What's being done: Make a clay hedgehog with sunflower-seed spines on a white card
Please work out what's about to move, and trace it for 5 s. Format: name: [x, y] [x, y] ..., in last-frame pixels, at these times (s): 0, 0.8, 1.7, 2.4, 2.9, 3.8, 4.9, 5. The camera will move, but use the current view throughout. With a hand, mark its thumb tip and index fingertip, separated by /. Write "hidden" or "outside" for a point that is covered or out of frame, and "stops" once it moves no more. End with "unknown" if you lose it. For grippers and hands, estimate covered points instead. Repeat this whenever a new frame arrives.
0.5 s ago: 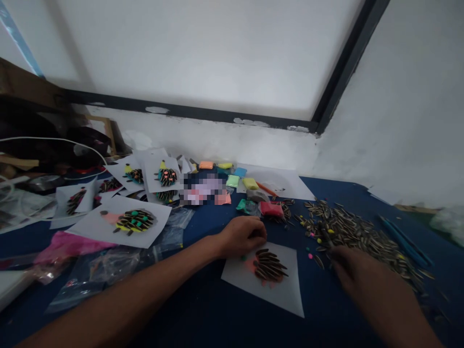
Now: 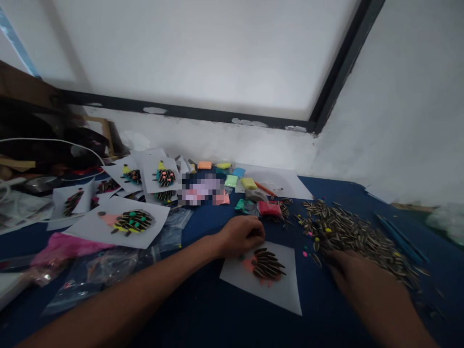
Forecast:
dark striped sunflower seed: hidden [308, 255] [280, 274] stops
right hand: [331, 262]/[322, 262] [313, 260]/[307, 259] [290, 277]/[280, 280] [285, 276]/[273, 279] [302, 263]/[299, 269] [330, 258]/[320, 257] [314, 238]/[305, 236] [312, 238]/[305, 239]

